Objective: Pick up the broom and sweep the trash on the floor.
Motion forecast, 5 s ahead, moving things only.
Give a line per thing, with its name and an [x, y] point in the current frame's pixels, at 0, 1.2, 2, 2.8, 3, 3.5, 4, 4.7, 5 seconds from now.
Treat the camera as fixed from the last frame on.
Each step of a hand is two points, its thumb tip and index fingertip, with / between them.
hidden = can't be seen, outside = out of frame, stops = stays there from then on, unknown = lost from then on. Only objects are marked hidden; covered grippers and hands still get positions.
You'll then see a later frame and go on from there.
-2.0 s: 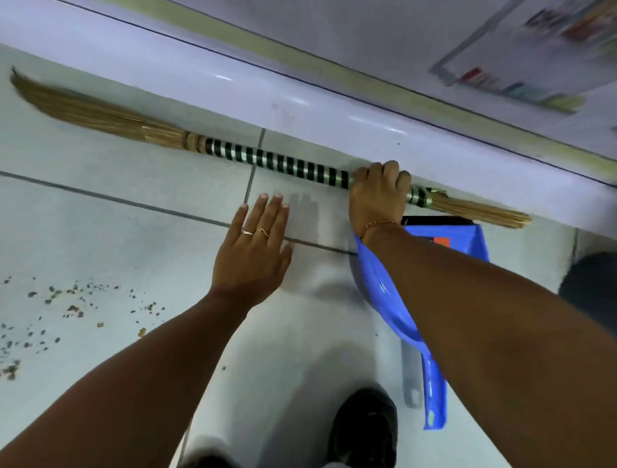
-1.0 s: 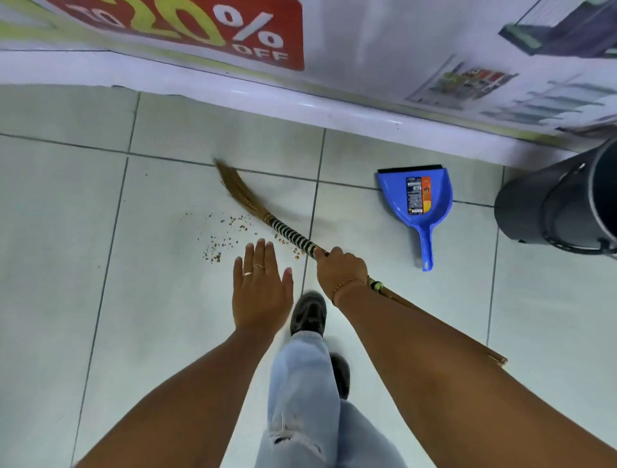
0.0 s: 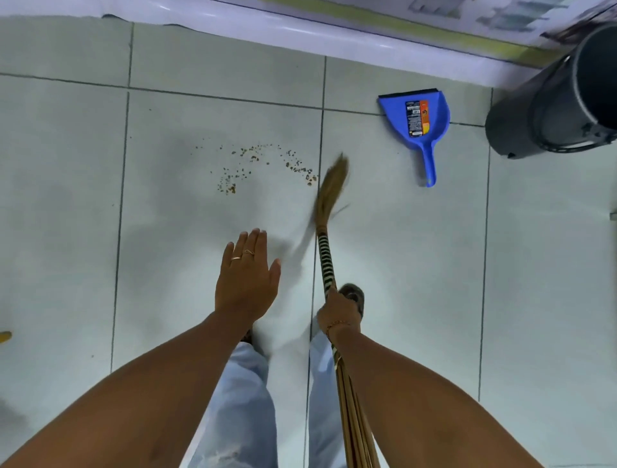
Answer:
straw broom with striped handle: [327, 265] [215, 229] [183, 68] [234, 65] [252, 81] [274, 31] [255, 93] [33, 166] [52, 224]
pile of brown crumbs: [260, 164] [200, 171] [199, 166] [199, 166] [204, 172] stops
left hand: [276, 260]/[258, 234] [191, 265]/[171, 238] [182, 152]/[165, 134] [213, 110]/[196, 96] [227, 113]/[211, 100] [231, 119]/[214, 106] [200, 115]/[184, 100] outside outside
right hand: [327, 303]/[331, 291] [256, 288]/[251, 258] [239, 119]/[248, 117] [288, 78]/[283, 83] [310, 95]/[306, 101] [330, 72]/[323, 68] [312, 130]/[309, 126] [62, 209]/[81, 208] [76, 255]/[96, 259]

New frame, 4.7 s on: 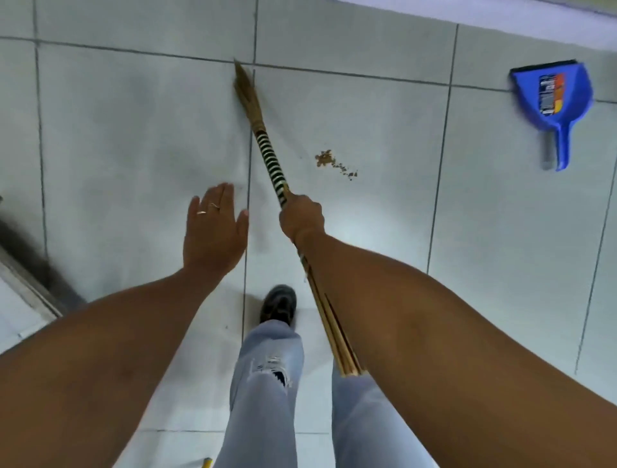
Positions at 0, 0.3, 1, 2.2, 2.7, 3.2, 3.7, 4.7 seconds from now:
straw broom with striped handle: [274, 169] [289, 221] [286, 282] [281, 230] [297, 213] [332, 204] [448, 130] [452, 183]
left hand: [237, 213]/[220, 188] [211, 229]/[195, 203] [265, 262]/[248, 235] [259, 263]/[244, 234] [239, 232]/[223, 204] [256, 251]/[237, 226] [395, 174]/[370, 153] [391, 178]/[370, 151]
right hand: [286, 209]/[289, 205] [290, 251]/[296, 254] [311, 321]/[307, 303] [293, 269]/[293, 262] [286, 242]/[286, 248] [328, 252]/[329, 237] [483, 158]/[474, 157] [496, 248]/[484, 227]

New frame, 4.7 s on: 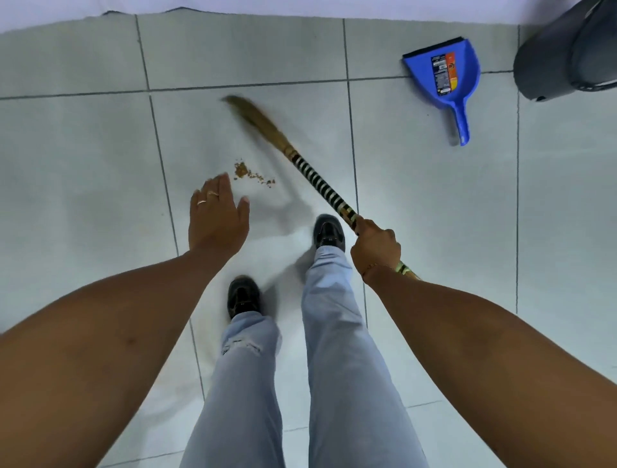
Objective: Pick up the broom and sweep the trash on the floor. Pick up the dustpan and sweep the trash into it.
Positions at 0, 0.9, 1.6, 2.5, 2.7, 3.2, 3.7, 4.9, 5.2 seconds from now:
straw broom with striped handle: [321, 186] [257, 278] [233, 261] [418, 124] [494, 95] [575, 60] [493, 108] [478, 159] [385, 178]
blue plastic dustpan: [445, 77] [445, 77] [445, 77] [445, 77] [445, 77] [445, 77] [442, 72] [434, 89] [330, 138]
pile of brown crumbs: [249, 174] [249, 174] [228, 164] stops
left hand: [243, 198]/[221, 175] [194, 252]/[177, 227] [188, 271]/[171, 245] [387, 149]/[368, 124] [478, 121]/[459, 102] [524, 77]/[498, 79] [465, 121]/[448, 122] [448, 166]/[421, 158] [341, 178]/[314, 183]
right hand: [367, 240]/[360, 221] [249, 309]/[255, 310] [236, 304]/[242, 302] [444, 166]/[430, 178] [527, 135]/[506, 152] [590, 74]/[559, 118] [493, 142]/[492, 154] [477, 198]/[479, 206] [391, 204]/[396, 218]

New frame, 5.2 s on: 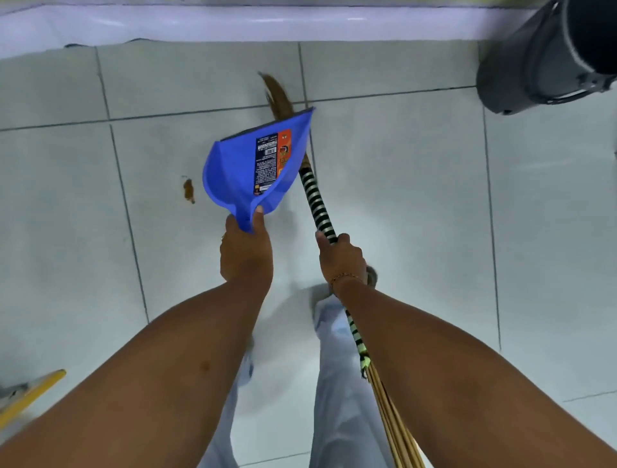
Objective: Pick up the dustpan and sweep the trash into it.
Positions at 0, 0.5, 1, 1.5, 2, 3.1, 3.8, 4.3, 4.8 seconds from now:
straw broom with striped handle: [316, 205] [245, 213] [248, 227] [262, 248] [266, 253] [206, 203] [254, 245] [341, 182] [501, 115]
blue plastic dustpan: [258, 166] [181, 250] [176, 242] [172, 232] [165, 240] [141, 236] [134, 222] [232, 121] [470, 34]
pile of brown crumbs: [189, 190] [189, 190] [189, 190] [185, 201] [174, 224] [154, 216] [146, 202] [238, 103] [449, 39]
left hand: [258, 209]/[238, 213] [166, 304]/[155, 293] [165, 291]/[149, 272] [150, 278]/[138, 260] [144, 286]/[131, 268] [133, 282]/[112, 268] [139, 283]/[121, 271] [219, 201]/[199, 177] [432, 85]/[423, 59]
right hand: [321, 232]/[333, 245] [247, 235]/[261, 234] [259, 253]/[263, 244] [280, 267]/[281, 258] [283, 268]/[283, 258] [228, 225]/[230, 214] [263, 283]/[270, 260] [349, 219]/[364, 188] [519, 157]/[512, 137]

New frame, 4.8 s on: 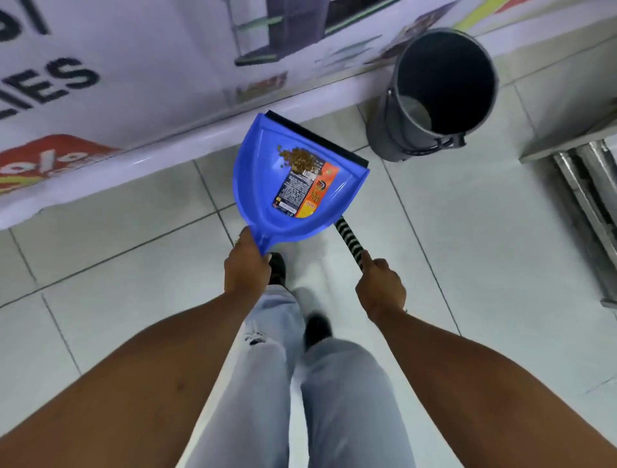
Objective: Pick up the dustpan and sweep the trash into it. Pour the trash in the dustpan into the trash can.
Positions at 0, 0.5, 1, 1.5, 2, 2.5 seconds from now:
straw broom with striped handle: [348, 237] [436, 196] [442, 161] [392, 177] [239, 154] [214, 165]
blue plastic dustpan: [294, 183] [470, 102] [509, 40] [373, 103] [219, 235] [229, 204]
pile of brown crumbs: [300, 160] [461, 103] hidden hidden hidden hidden
left hand: [265, 252]/[252, 229] [443, 126]/[430, 117] [470, 70]/[483, 75] [342, 168]/[324, 162] [214, 297]/[201, 293] [238, 243]/[229, 245]
right hand: [371, 276]/[366, 251] [460, 215]/[450, 207] [468, 184]/[458, 177] [416, 192]/[406, 182] [283, 160]/[271, 148] [248, 146]/[242, 144]

